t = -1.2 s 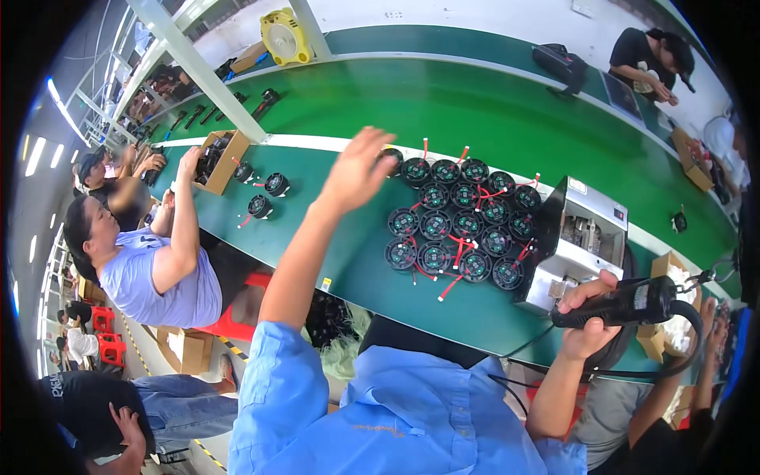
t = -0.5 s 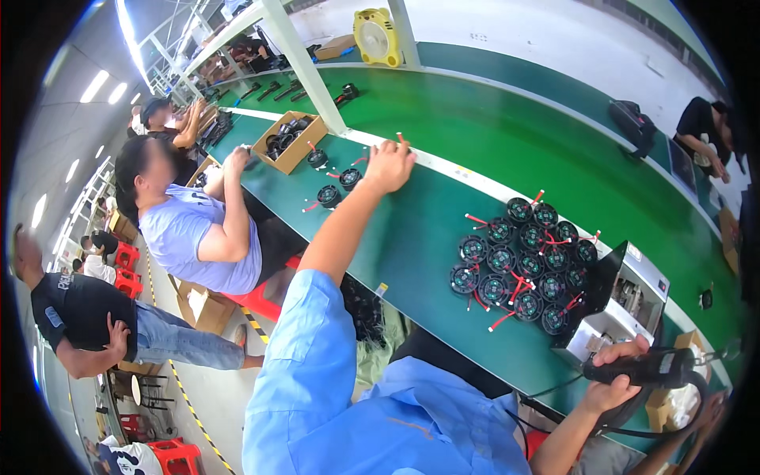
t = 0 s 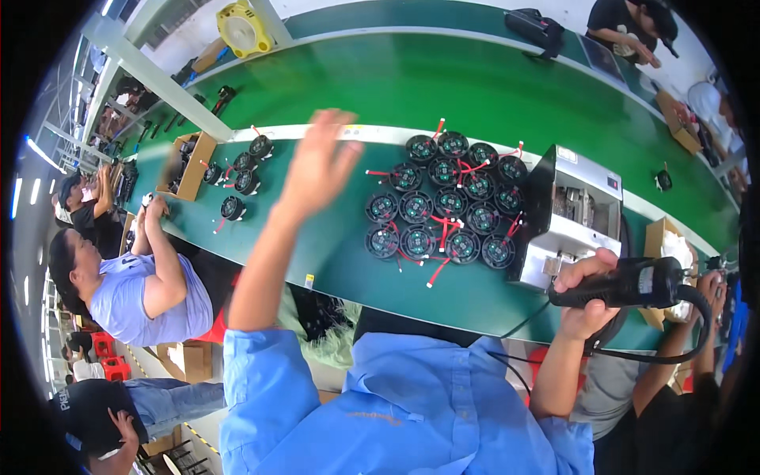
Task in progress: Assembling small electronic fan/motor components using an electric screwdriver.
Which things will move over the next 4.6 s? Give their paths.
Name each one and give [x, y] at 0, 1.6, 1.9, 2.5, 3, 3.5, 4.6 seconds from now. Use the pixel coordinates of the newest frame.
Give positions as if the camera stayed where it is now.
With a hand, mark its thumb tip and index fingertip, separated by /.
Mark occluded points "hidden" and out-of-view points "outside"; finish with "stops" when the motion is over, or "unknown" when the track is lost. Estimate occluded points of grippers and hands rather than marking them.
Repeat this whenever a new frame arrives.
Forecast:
bunch of five black fan motors: [401, 214] [252, 206] [260, 197] stops
bunch of four black fan motors: [443, 166] [443, 166] [443, 166] [411, 162] [318, 168] [314, 162] [314, 162]
bunch of four black fan motors: [495, 177] [495, 177] [495, 177] [495, 177] [495, 177] [495, 177] [429, 164]
left hand: [358, 149]/[347, 116] [292, 236]/[294, 185] [423, 187]/[436, 142] [442, 196]/[439, 140] [349, 182]/[350, 135] [395, 164]/[391, 120] [450, 205]/[453, 158]

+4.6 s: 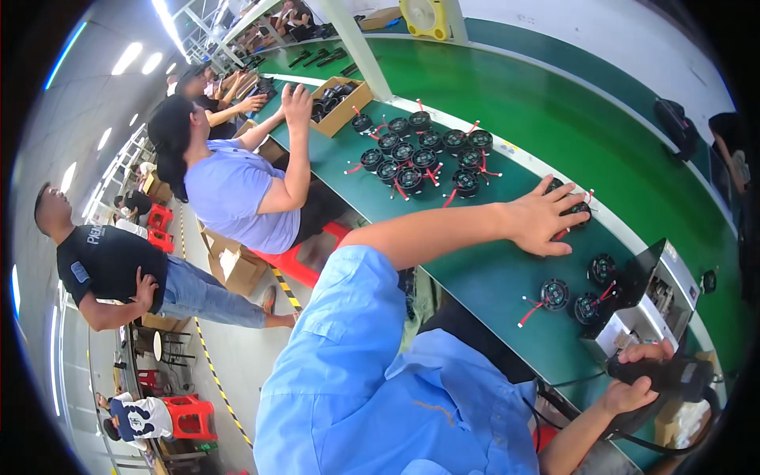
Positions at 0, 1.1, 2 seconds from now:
bunch of four black fan motors: [566, 208] [509, 181] [509, 181]
bunch of three black fan motors: [581, 291] [581, 291] [508, 263]
left hand: [567, 250]/[585, 213] [571, 331]/[610, 269] [498, 290]/[522, 263]

